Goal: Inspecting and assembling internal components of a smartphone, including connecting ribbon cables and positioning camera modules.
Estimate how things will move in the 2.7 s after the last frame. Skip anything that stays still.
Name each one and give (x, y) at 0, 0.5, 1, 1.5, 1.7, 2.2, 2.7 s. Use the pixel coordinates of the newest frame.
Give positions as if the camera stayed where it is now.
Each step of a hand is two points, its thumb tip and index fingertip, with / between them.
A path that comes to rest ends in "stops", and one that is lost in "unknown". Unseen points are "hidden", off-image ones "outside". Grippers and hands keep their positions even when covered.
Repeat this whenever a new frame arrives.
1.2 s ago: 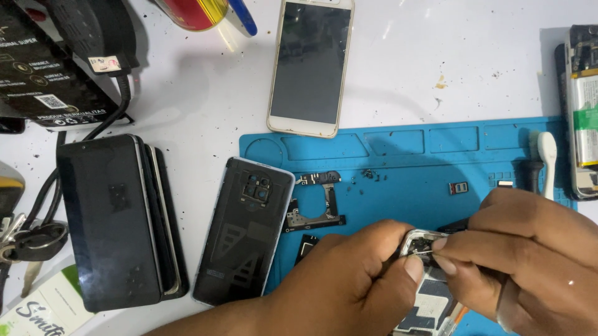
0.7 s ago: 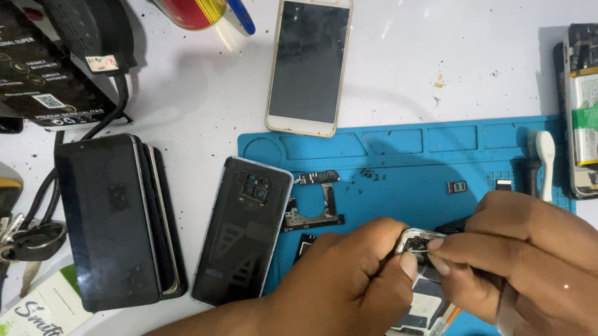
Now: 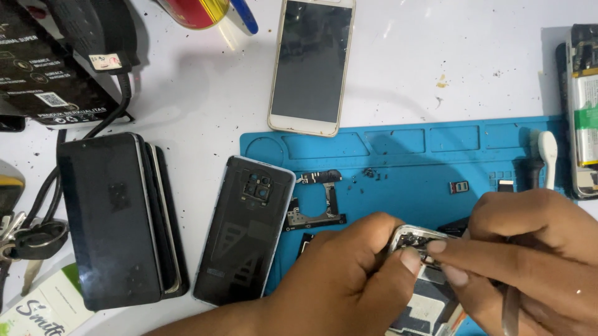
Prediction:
opened smartphone with exposed internals: (424, 287) (432, 289) (436, 295) (434, 295) (432, 296) (436, 297) (430, 300)
metal tweezers: (510, 308) (525, 236) (497, 242) (493, 244) (489, 243) (503, 246) (515, 273)
left hand: (416, 253)/(395, 272) (416, 257)/(410, 267) (422, 267)/(418, 270) (421, 265)/(419, 270) (419, 263)/(408, 270) (422, 264)/(417, 272) (415, 267)/(405, 274)
right hand: (455, 266)/(435, 244) (461, 236)/(442, 227) (435, 249)/(432, 240) (435, 256)/(427, 237) (428, 250)/(425, 242) (443, 248)/(422, 239) (434, 257)/(414, 247)

